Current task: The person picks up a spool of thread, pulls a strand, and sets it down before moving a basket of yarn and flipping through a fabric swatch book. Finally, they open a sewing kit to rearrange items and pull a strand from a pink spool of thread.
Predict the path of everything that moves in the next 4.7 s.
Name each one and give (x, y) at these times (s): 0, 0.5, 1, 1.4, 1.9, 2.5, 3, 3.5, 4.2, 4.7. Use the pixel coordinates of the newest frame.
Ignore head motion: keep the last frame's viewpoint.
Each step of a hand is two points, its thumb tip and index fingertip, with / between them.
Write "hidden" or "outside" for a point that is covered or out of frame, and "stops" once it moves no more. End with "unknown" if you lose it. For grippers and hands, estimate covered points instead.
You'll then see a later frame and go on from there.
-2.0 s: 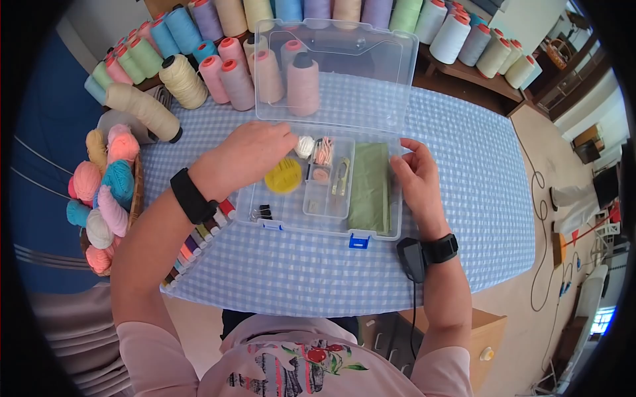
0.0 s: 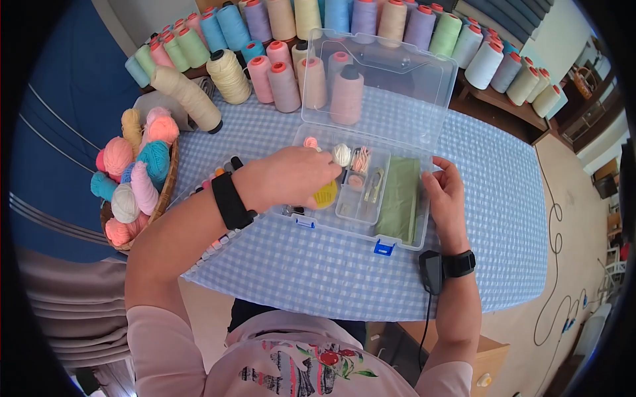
small white yarn ball: (342, 155) (342, 155) (342, 155) (342, 154) (206, 176) (82, 207) (99, 209) (98, 209) hidden hidden
left hand: (313, 199)/(325, 179) (317, 156)/(319, 150) (315, 157)/(315, 156) (320, 151)/(327, 149) (352, 174)/(349, 168) (87, 217)/(87, 195) (100, 214)/(101, 199) (100, 217)/(103, 204) (97, 239)/(97, 221) (204, 269)/(220, 255)

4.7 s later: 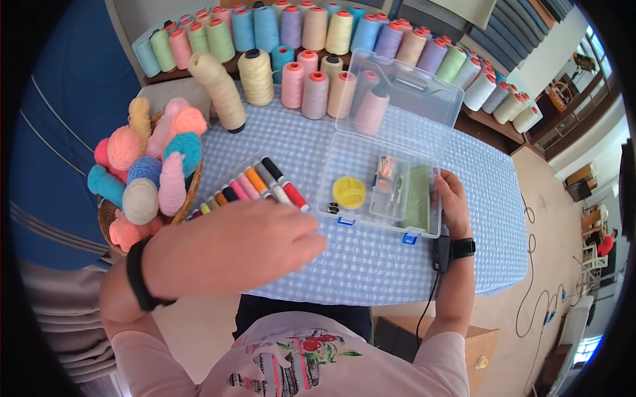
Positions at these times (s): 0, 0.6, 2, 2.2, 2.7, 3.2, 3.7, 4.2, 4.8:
black binder clips: (334, 207) (334, 207) (343, 206) (347, 210) stops
left hand: (285, 264)/(306, 246) (351, 182)/(362, 168) (342, 192)/(351, 192) (365, 186)/(376, 181) (372, 189)/(399, 191) (362, 119)/(383, 92) (290, 212)/(317, 160) (217, 292)/(192, 248) (222, 289)/(204, 256)

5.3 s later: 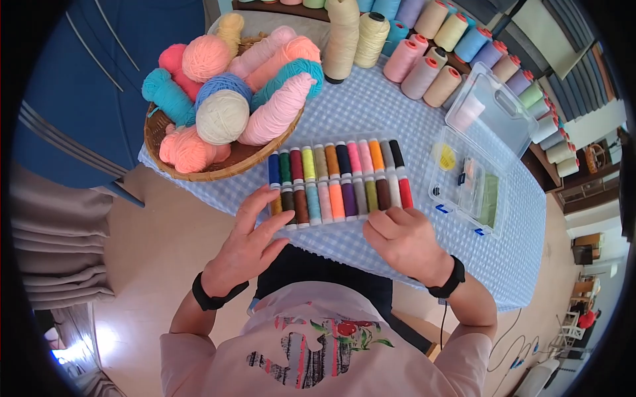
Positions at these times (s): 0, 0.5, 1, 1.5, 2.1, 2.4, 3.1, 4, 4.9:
red thread spool: (405, 193) (405, 193) (405, 193) (424, 212) (399, 221) (405, 219) (396, 223) (411, 215) (436, 202)
left hand: (281, 241)/(291, 214) (288, 240)/(302, 210) (308, 242)/(325, 207) (310, 241)/(328, 209) (373, 241)/(375, 218) (378, 220)/(383, 201) (378, 206)/(376, 205) (381, 219)/(381, 211) (316, 234)/(314, 232)
right hand: (379, 236)/(376, 231) (426, 230)/(422, 220) (409, 231)/(416, 200) (418, 223)/(421, 209) (392, 229)/(392, 208) (385, 230)/(380, 208) (390, 227)/(383, 209) (394, 224)/(388, 198) (419, 205)/(429, 188)

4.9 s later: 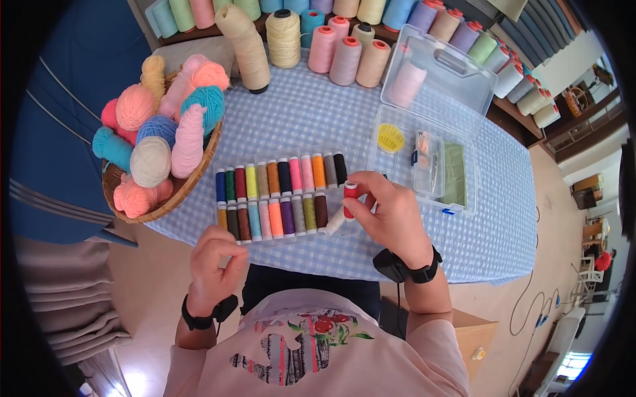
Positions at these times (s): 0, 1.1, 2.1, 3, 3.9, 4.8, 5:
white thread spool: (335, 221) (311, 206) (327, 214) (330, 218) (327, 218) (334, 216) (342, 209)
left hand: (246, 251)/(240, 251) (295, 218)/(292, 207) (310, 227)/(318, 224) (325, 236)/(317, 222) (304, 220)/(302, 217) (275, 208)/(284, 209) (266, 209)/(274, 211)
right hand: (350, 201)/(357, 180) (344, 208)/(354, 193) (335, 213)/(319, 196) (333, 212)/(330, 207) (340, 209)/(320, 213) (342, 201)/(320, 200) (352, 193)/(339, 183)

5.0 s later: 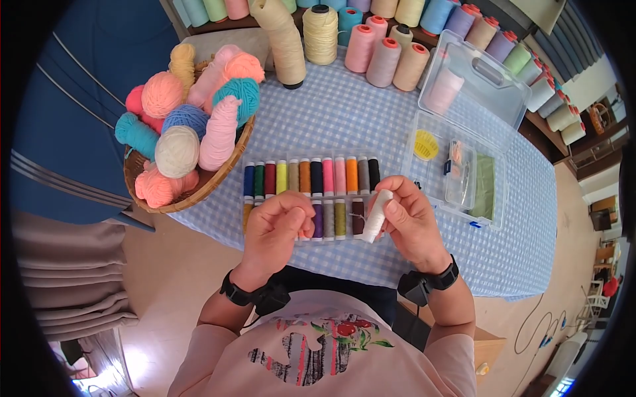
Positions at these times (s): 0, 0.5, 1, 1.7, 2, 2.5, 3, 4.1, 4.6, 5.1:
dark brown thread spool: (358, 217) (358, 217) (358, 217) (358, 217) (355, 217) (351, 221) (359, 215) (377, 202) (352, 218) (354, 215)
left hand: (299, 211)/(307, 213) (207, 226)/(205, 223) (263, 239)/(266, 230) (342, 230)/(355, 202) (343, 234)/(357, 201) (341, 221)/(347, 204) (343, 215)/(348, 202) (227, 240)/(224, 235) (219, 240)/(218, 234) (315, 242)/(333, 220)
right hand: (390, 201)/(375, 189) (376, 207)/(383, 188) (368, 222)/(369, 200) (362, 233)/(370, 200) (363, 233)/(371, 201) (365, 234)/(366, 205) (358, 240)/(353, 219) (369, 222)/(361, 204) (357, 227)/(353, 197) (358, 227)/(357, 209)

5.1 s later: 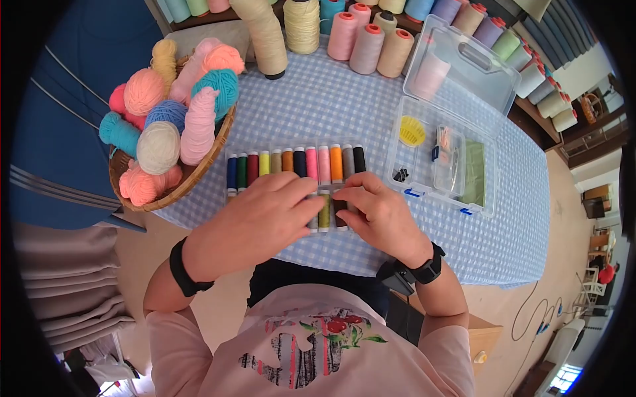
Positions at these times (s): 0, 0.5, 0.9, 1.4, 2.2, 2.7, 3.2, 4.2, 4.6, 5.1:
left hand: (299, 233)/(316, 210) (297, 224)/(306, 214) (299, 226)/(320, 214) (278, 248)/(301, 237) (250, 254)/(263, 226) (263, 265)/(278, 235) (249, 270)/(254, 233) (274, 225)/(286, 180) (261, 209)/(269, 158) (258, 233)/(261, 177)
right hand: (343, 216)/(342, 198) (345, 215)/(341, 203) (344, 215)/(342, 204) (339, 224)/(336, 212) (332, 229)/(330, 215) (333, 229)/(331, 215) (332, 237)/(322, 221) (333, 228)/(333, 220) (332, 233)/(331, 223) unknown

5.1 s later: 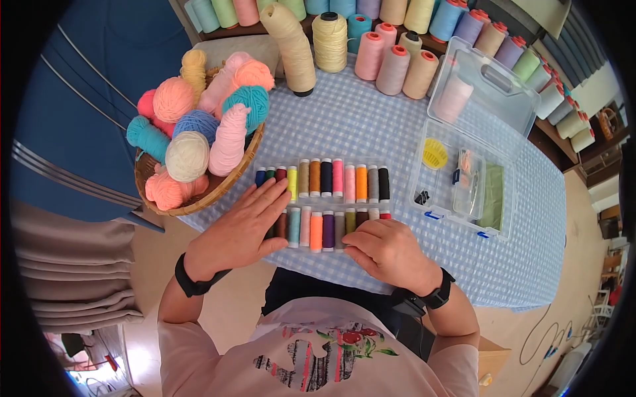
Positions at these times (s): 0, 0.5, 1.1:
left hand: (281, 246)/(288, 193) (280, 254)/(285, 203) (311, 246)/(320, 194)

